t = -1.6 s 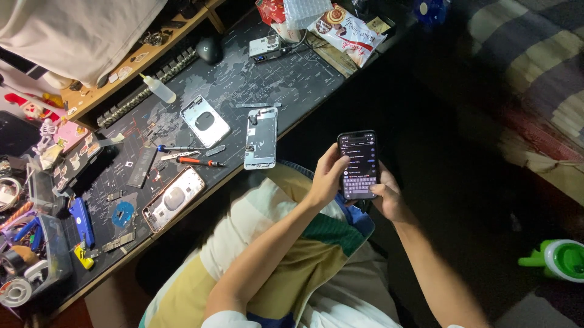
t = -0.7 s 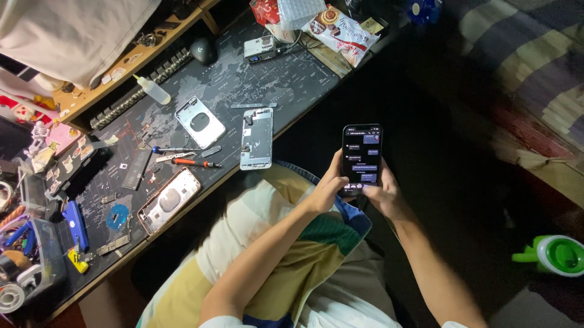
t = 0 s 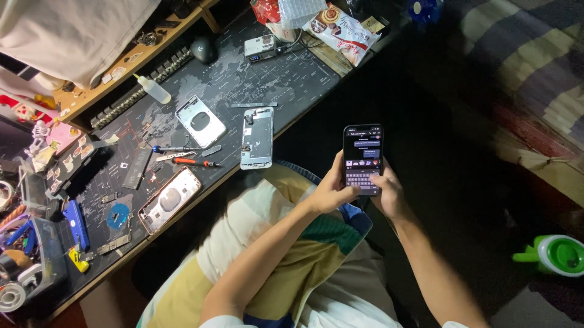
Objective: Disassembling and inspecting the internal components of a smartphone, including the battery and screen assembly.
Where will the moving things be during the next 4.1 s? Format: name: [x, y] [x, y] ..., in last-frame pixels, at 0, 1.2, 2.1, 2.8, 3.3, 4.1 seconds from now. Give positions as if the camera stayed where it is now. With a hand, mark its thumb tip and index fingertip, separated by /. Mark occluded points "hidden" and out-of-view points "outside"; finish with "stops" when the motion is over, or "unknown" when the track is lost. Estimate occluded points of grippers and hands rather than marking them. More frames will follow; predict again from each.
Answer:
left hand: [358, 193]/[355, 147] [357, 178]/[354, 145] [359, 191]/[354, 148] [355, 184]/[353, 146] [350, 177]/[352, 145] [360, 181]/[354, 145]
right hand: [372, 177]/[366, 152] [362, 190]/[365, 146] [371, 183]/[368, 152] [365, 187]/[368, 150] [364, 188]/[368, 149] [373, 178]/[365, 148]

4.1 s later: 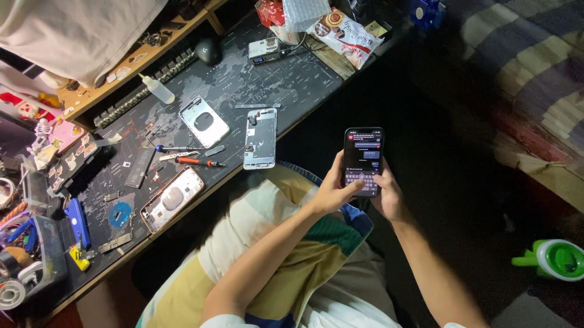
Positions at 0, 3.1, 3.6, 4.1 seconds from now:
flat black phone battery: [141, 168] [153, 162] [159, 165] [153, 164]
precision screwdriver with blue cap: [175, 149] [175, 149] [175, 149] [170, 135]
left hand: [362, 182]/[356, 146] [127, 177]/[133, 171] [139, 182]/[122, 169] [125, 177]/[120, 171]

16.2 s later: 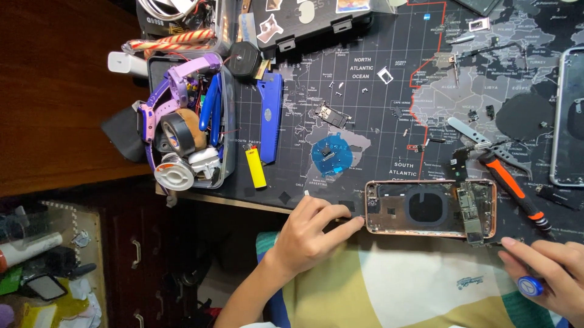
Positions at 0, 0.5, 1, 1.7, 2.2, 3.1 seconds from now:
precision screwdriver with blue cap: [531, 286] [510, 311] [402, 304] [408, 299] [409, 301] [501, 261]
left hand: [345, 216]/[360, 219] [353, 260]/[359, 262] [340, 280]/[357, 283] [351, 284]/[345, 272] [354, 282]/[346, 273] [369, 238]/[359, 235]
right hand: [508, 262]/[509, 236] [485, 273]/[490, 260] [375, 271]/[368, 262] [366, 273]/[366, 268] [365, 275]/[366, 264] [464, 258]/[486, 229]

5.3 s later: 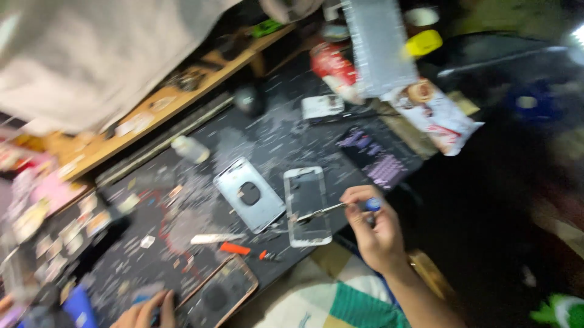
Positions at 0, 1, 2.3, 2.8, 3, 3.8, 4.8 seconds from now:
precision screwdriver with blue cap: [370, 209] [147, 320] [158, 237] [161, 232] [155, 242] [184, 257] hidden
phone logic board: hidden outside [167, 315] stops
left hand: [169, 293]/[166, 295] outside outside outside/[151, 326] outside [134, 315]/[125, 321] outside
right hand: [350, 204]/[345, 207] [157, 309]/outside [162, 241]/[140, 227] [165, 232]/[141, 219] [161, 243]/[135, 234] [178, 263]/[173, 253] [140, 291]/[140, 284]

